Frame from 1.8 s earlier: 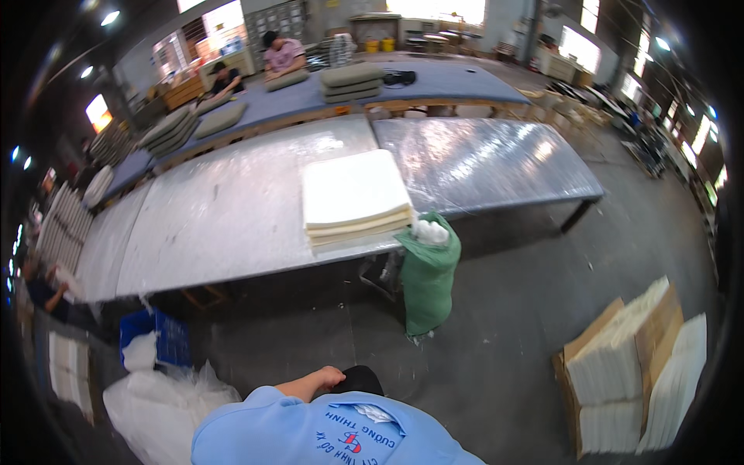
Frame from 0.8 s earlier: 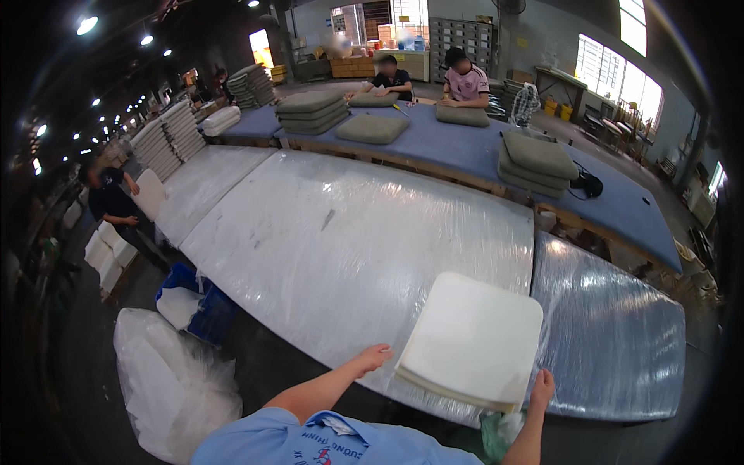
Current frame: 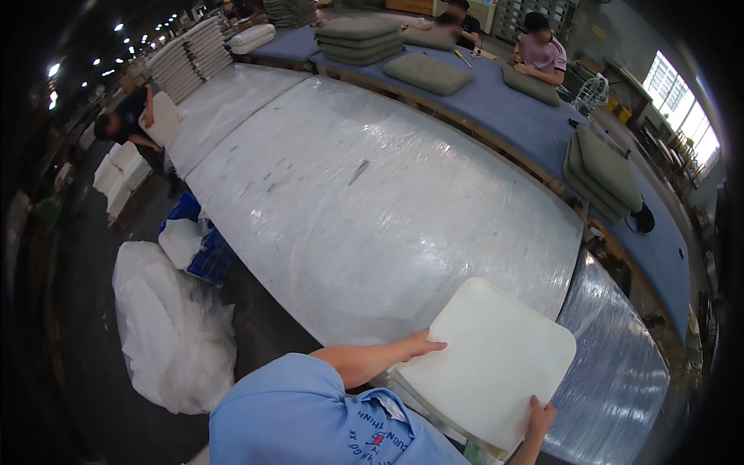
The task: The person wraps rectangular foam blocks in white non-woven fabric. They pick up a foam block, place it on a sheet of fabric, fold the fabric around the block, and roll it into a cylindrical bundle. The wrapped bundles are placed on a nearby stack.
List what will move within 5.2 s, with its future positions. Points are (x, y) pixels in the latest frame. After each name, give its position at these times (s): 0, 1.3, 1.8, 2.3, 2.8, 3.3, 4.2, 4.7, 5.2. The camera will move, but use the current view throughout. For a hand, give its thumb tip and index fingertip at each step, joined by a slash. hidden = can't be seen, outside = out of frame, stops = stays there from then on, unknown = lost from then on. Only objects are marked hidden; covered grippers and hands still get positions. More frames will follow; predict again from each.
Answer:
white foam pad: (491, 360) (351, 264) stops
wad of white fiber stuffing: (494, 456) (494, 456) (494, 456) (501, 454) outside (528, 437) (486, 369) (405, 332) (371, 309)
left hand: (450, 343)/(440, 336) (341, 255)/(418, 175) unknown
right hand: (533, 398)/(537, 398) (405, 425)/(408, 424) outside (506, 463)/(507, 463) outside/(539, 464) (508, 448)/(520, 443) (513, 379)/(508, 370) (423, 318)/(418, 312) (395, 290)/(413, 278)

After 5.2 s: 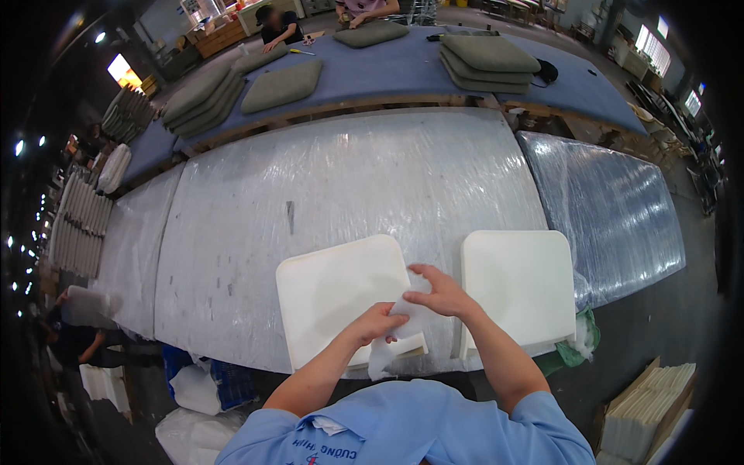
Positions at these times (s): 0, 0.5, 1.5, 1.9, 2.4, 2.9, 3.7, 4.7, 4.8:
wad of white fiber stuffing: (403, 323) (390, 330) (380, 346) (397, 324) (389, 324) (379, 310) (371, 279) (381, 263) (384, 262)
left hand: (410, 317)/(412, 319) (400, 313)/(402, 322) (398, 334)/(396, 327) (398, 310)/(398, 314) (386, 313)/(385, 314) (376, 295)/(379, 299) (359, 280)/(361, 277) (373, 252)/(367, 248) (378, 253)/(373, 247)
right hand: (410, 294)/(414, 271) (389, 303)/(395, 300) (450, 272)/(444, 279) (418, 292)/(412, 295) (403, 307)/(400, 303) (392, 288)/(394, 288) (400, 258)/(395, 254) (399, 255)/(403, 257) (399, 255)/(403, 255)

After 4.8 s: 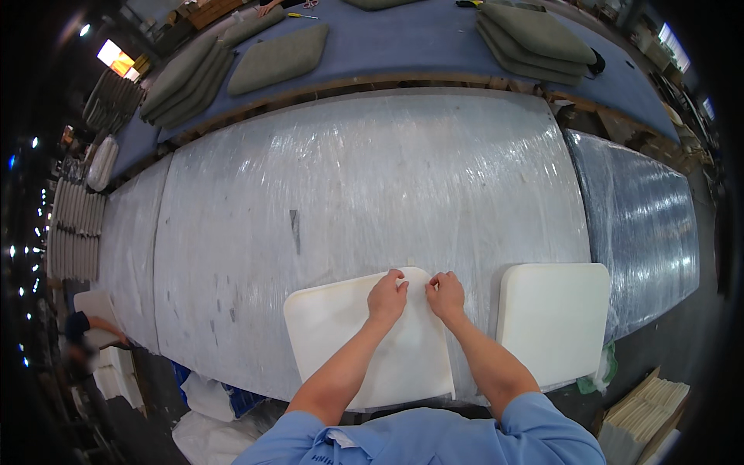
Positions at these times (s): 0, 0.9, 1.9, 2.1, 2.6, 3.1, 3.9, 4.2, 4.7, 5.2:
wad of white fiber stuffing: (414, 302) (367, 325) (439, 360) (463, 379) (500, 346) (513, 360) (430, 371) (359, 361) (325, 334) (321, 321)
left hand: (405, 285)/(398, 275) (339, 291)/(345, 276) (436, 351)/(435, 344) (455, 352)/(455, 347) (502, 356)/(499, 346) (513, 376)/(510, 363) (420, 373)/(425, 368) (352, 365)/(361, 360) (308, 337)/(319, 332) (309, 327)/(319, 324)
right hand: (428, 285)/(434, 285) (394, 276)/(393, 278) (439, 372)/(437, 369) (467, 387)/(467, 380) (606, 357)/(615, 347) (590, 348)/(584, 351) (440, 370)/(438, 366) (367, 353)/(371, 358) (332, 330)/(333, 323) (329, 328)/(332, 330)

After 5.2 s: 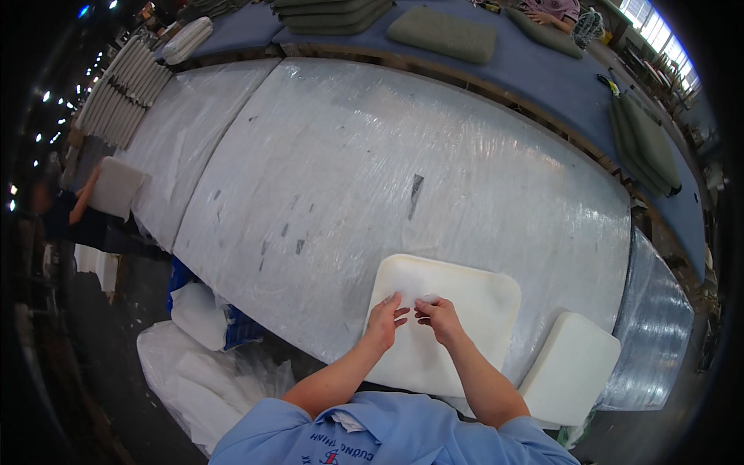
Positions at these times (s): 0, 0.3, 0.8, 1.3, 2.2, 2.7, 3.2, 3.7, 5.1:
wad of white fiber stuffing: (409, 291) (400, 284) (397, 272) (393, 267) hidden hidden hidden hidden hidden
left hand: (397, 292)/(402, 293) (394, 280)/(392, 287) (396, 286)/(395, 272) (402, 292)/(391, 266) (399, 290)/(386, 262) (409, 268)/(404, 248) (413, 269)/(409, 248) (418, 282)/(416, 256) outside
right hand: (417, 301)/(416, 304) (408, 286)/(412, 287) (406, 272)/(410, 276) (398, 262)/(395, 267) (403, 257)/(404, 249) (481, 279)/(491, 262) (482, 282)/(492, 269) (465, 324)/(486, 300) (257, 436)/(257, 432)

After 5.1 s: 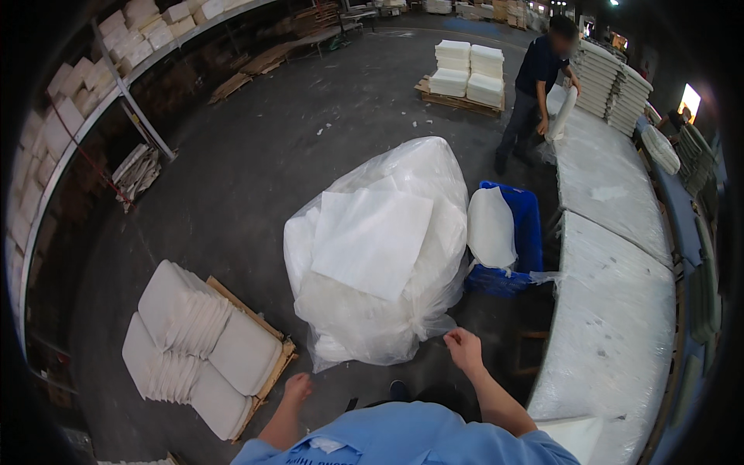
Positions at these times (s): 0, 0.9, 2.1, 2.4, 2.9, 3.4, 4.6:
white non-woven fabric sheet: (372, 242) (382, 223) (372, 205) (378, 214) (378, 219) (384, 213) (354, 273)
left hand: (311, 372)/(312, 372) (357, 354)/(351, 358) (390, 227)/(392, 234) (391, 228)/(392, 234) (396, 226)/(381, 235) (384, 228)/(380, 232) (418, 311)/(414, 313)
right hand: (446, 339)/(449, 337) (430, 217)/(433, 221) (401, 226)/(401, 224) (400, 230)/(400, 228) (404, 240)/(401, 232) (413, 240)/(417, 230) (377, 355)/(399, 321)

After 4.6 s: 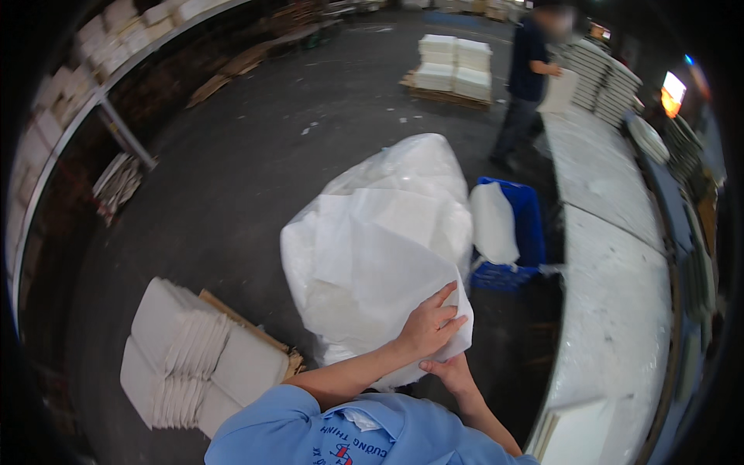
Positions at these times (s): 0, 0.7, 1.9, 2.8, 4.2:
white non-woven fabric sheet: (401, 291) outside outside (601, 445) (630, 438)
left hand: (459, 319)/(453, 321) (460, 439)/(462, 409) (594, 405)/(591, 405) (622, 392)/(615, 389) (651, 390)/(660, 371)
right hand: (419, 367)/(432, 329) outside outside outside outside

